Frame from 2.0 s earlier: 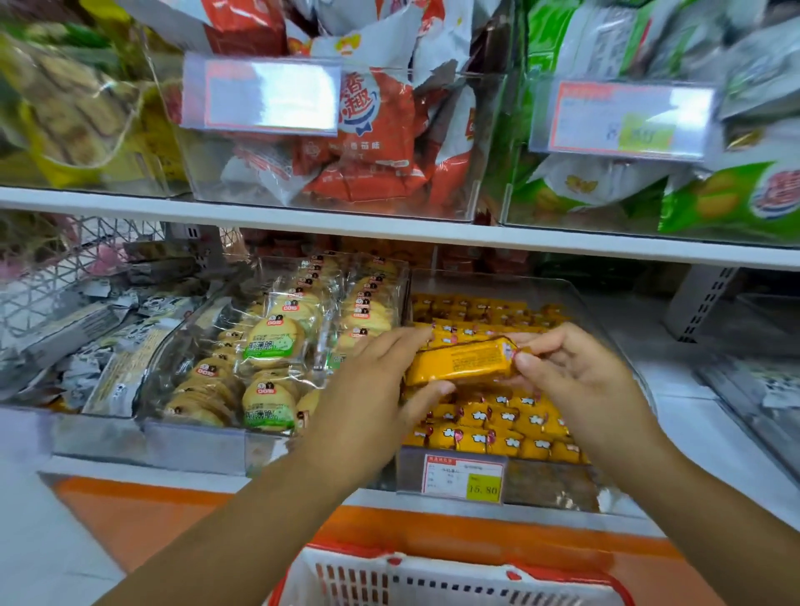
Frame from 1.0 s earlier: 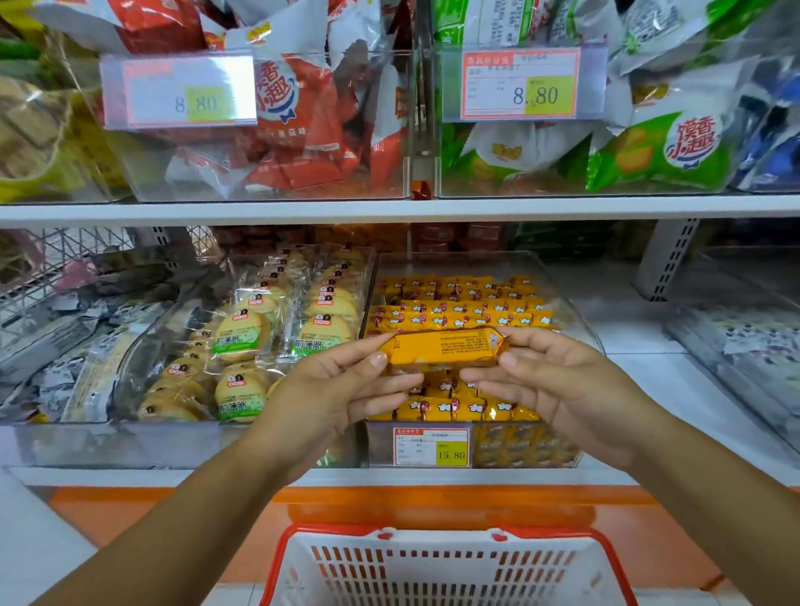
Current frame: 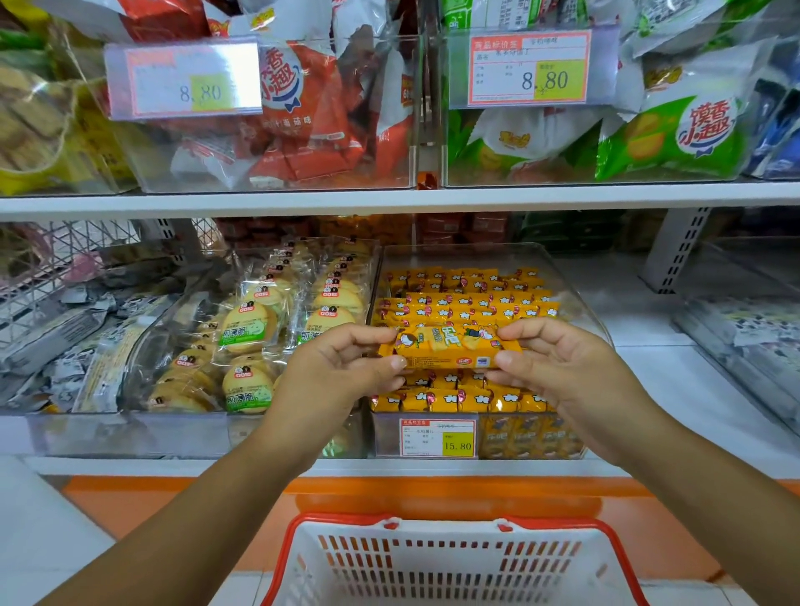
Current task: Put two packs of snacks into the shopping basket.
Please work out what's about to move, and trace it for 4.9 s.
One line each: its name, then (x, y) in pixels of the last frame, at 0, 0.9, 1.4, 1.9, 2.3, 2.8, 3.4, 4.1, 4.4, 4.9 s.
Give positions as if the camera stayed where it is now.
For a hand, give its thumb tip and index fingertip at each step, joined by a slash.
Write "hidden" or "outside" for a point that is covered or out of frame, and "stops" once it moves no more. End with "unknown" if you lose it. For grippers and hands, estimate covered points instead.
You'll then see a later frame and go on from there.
small orange snack pack: (446, 346) (446, 355) (446, 356) (451, 351) (446, 360) (426, 257) hidden hidden hidden hidden
small orange snack pack: hidden hidden hidden hidden hidden hidden hidden hidden (400, 264) (440, 314)
left hand: (398, 364)/(396, 337) (390, 357)/(389, 359) (389, 341)/(388, 336) (397, 358)/(405, 341) (398, 345)/(406, 350) (375, 324)/(367, 304) (377, 323)/(371, 299) (376, 324)/(373, 302) (378, 321)/(372, 296) (402, 325)/(405, 305)
right hand: (500, 361)/(494, 337) (499, 359)/(511, 365) (502, 344)/(501, 330) (504, 346)/(495, 337) (485, 345)/(480, 331) (429, 261)/(433, 238) (422, 284)/(412, 282) (397, 284)/(400, 283) (398, 255)/(398, 256) (497, 314)/(501, 318)

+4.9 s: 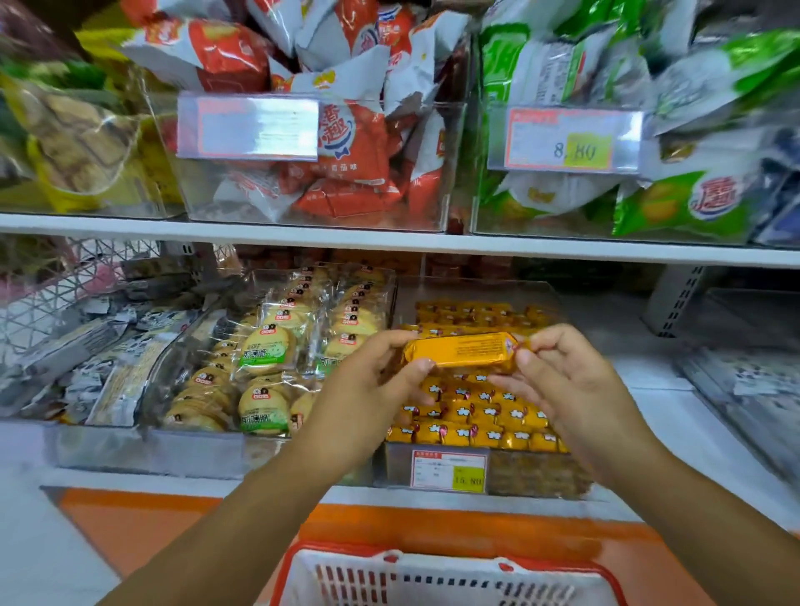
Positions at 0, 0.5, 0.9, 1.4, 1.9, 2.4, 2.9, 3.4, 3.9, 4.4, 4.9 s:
small orange snack pack: (461, 351) (480, 397) (471, 391) (468, 405) (468, 394) (469, 392) (469, 401) (470, 399) (476, 399) (443, 294) (418, 307)
left hand: (425, 359)/(427, 339) (423, 404)/(431, 376) (415, 406)/(426, 369) (409, 392)/(406, 388) (423, 411)/(418, 382) (410, 408)/(419, 375) (410, 396)/(407, 409) (422, 406)/(421, 385) (414, 388)/(426, 395) (392, 357)/(387, 340) (390, 358)/(387, 341)
right hand: (516, 354)/(519, 358) (531, 398)/(520, 388) (531, 400)/(505, 376) (522, 395)/(530, 411) (514, 420)/(509, 390) (527, 406)/(511, 382) (522, 407)/(531, 415) (522, 415)/(510, 386) (512, 401)/(520, 393) (448, 293)/(455, 281) (413, 309)/(415, 300)

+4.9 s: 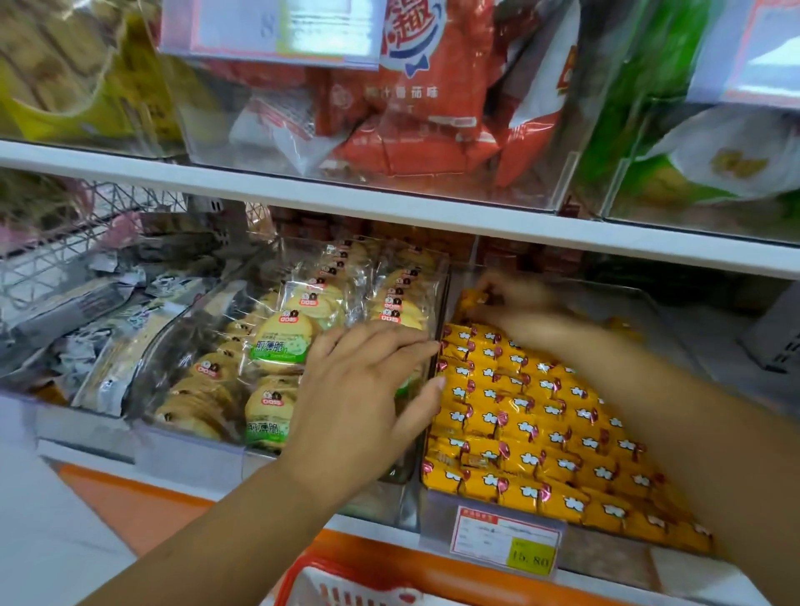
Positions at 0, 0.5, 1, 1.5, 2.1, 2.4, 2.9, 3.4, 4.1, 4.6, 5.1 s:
small orange snack pack: hidden hidden (478, 291) (546, 396) (569, 456) (568, 450) (564, 455) (562, 450) (561, 452) (565, 466) (556, 449)
left hand: (439, 375)/(436, 348) (440, 375)/(435, 348) (442, 375)/(436, 347) (484, 415)/(472, 340) (486, 456)/(499, 413) (477, 450)/(505, 408) (468, 429)/(469, 440) (487, 455)/(485, 414) (468, 447)/(473, 430) (474, 431)/(469, 408) (476, 449)/(485, 416)
right hand: (466, 305)/(470, 294) (487, 280)/(479, 277) (483, 279)/(480, 283) (634, 416)/(632, 408) (654, 471)/(629, 439) (669, 474)/(619, 429) (670, 482)/(658, 474) (659, 508)/(635, 446) (667, 507)/(637, 461) (670, 482)/(668, 462) (654, 484)/(625, 439)

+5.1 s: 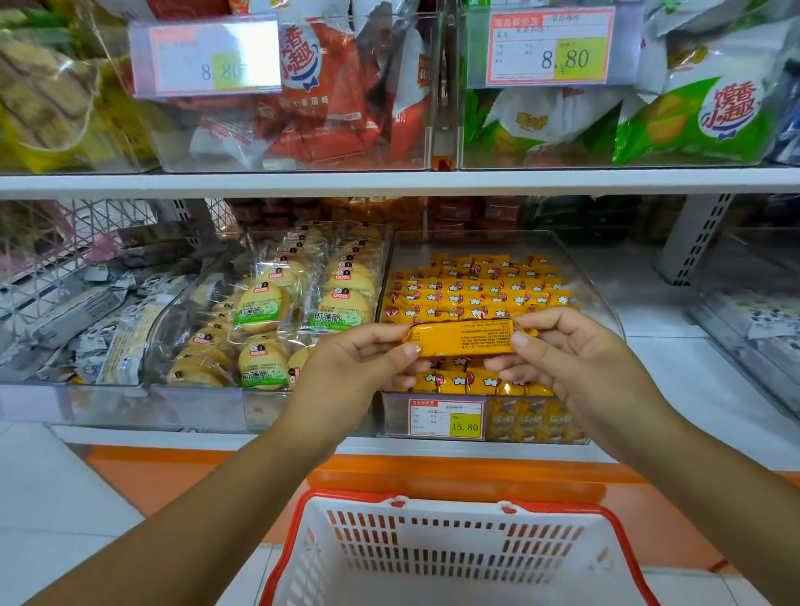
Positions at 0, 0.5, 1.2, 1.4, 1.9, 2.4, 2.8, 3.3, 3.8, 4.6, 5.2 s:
small orange snack pack: (461, 337) (470, 342) (415, 253) hidden hidden hidden hidden hidden hidden hidden hidden
small orange snack pack: hidden hidden hidden hidden hidden (436, 282) (472, 316) (467, 324) stops
left hand: (409, 350)/(414, 327) (415, 337)/(414, 360) (387, 304)/(388, 286) (387, 304)/(386, 288) (390, 305)/(388, 292) (420, 295)/(405, 249) (438, 322)/(434, 290) (410, 330)/(422, 308) (405, 330)/(422, 328) (413, 339)/(414, 318) (407, 334)/(410, 331)
right hand: (516, 340)/(508, 323) (504, 333)/(508, 331) (410, 254)/(409, 243) (417, 267)/(408, 266) (438, 260)/(436, 264) (486, 272)/(482, 270) (530, 317)/(534, 311) (523, 325)/(513, 313) (521, 323)/(521, 331) (525, 340)/(513, 319) (532, 332)/(516, 330)

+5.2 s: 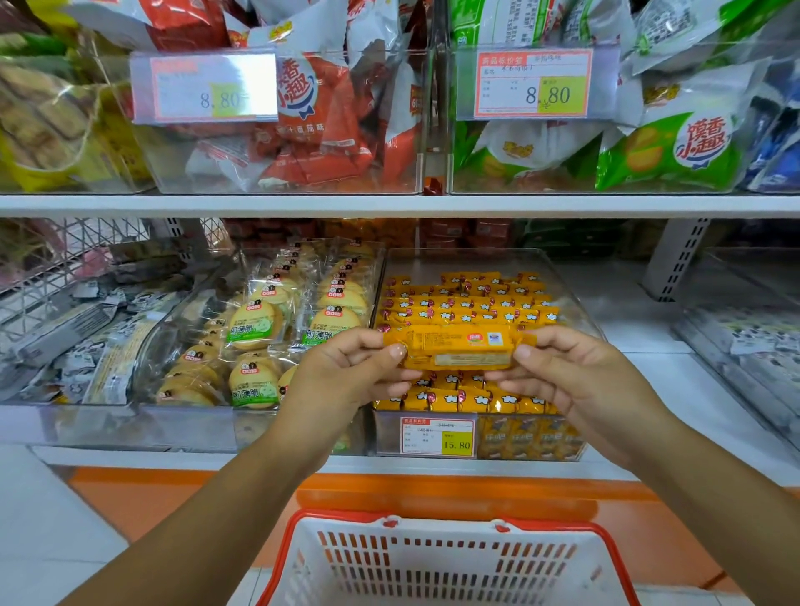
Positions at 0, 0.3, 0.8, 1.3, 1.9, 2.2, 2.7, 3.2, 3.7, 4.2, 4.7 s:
small orange snack pack: (458, 347) (462, 355) (459, 353) (466, 357) (459, 263) (434, 262) hidden hidden hidden hidden hidden
small orange snack pack: hidden hidden hidden hidden hidden hidden hidden (445, 264) (450, 345) (456, 352) (461, 346)
left hand: (399, 353)/(402, 350) (401, 353)/(393, 355) (409, 362)/(409, 337) (405, 349)/(414, 345) (387, 324)/(378, 302) (383, 326)/(378, 306) (384, 326)/(379, 306) (395, 327)/(379, 298) (412, 361)/(410, 324) (399, 349)/(412, 327) (402, 364)/(414, 329)
right hand: (522, 352)/(506, 349) (519, 347)/(528, 352) (509, 365)/(505, 343) (502, 364)/(502, 342) (470, 261)/(476, 250) (426, 269)/(430, 260) (452, 266)/(448, 263) (463, 256)/(457, 253) (502, 348)/(504, 337) (511, 351)/(497, 336) (516, 351)/(503, 329)

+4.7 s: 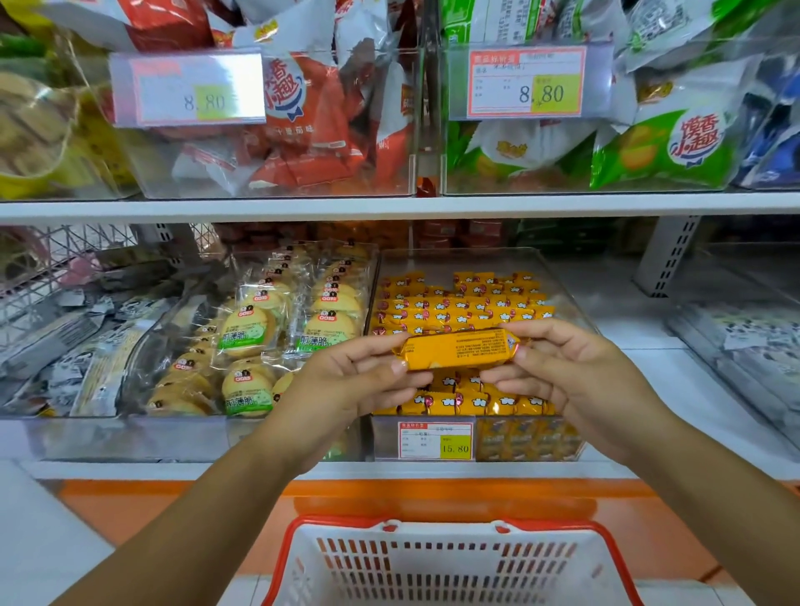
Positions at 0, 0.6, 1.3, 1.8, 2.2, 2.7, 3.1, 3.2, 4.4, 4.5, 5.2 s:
small orange snack pack: (458, 349) (455, 349) (455, 348) (455, 347) (456, 350) (455, 351) (475, 353) (471, 355) hidden hidden hidden
left hand: (399, 369)/(410, 332) (394, 350)/(387, 339) (396, 353)/(406, 346) (392, 357)/(398, 360) (393, 347)/(391, 333) (407, 362)/(408, 346) (416, 368)/(429, 361) (423, 376)/(429, 358) (375, 331)/(373, 308) (376, 331)/(374, 309) (403, 334)/(393, 298)
right hand: (513, 353)/(500, 331) (508, 348)/(525, 336) (514, 350)/(500, 332) (513, 355)/(509, 357) (509, 350)/(519, 334) (512, 352)/(497, 334) (507, 344)/(501, 326) (506, 342)/(501, 328) (439, 275)/(428, 271) (450, 256)/(439, 254) (482, 268)/(469, 264)

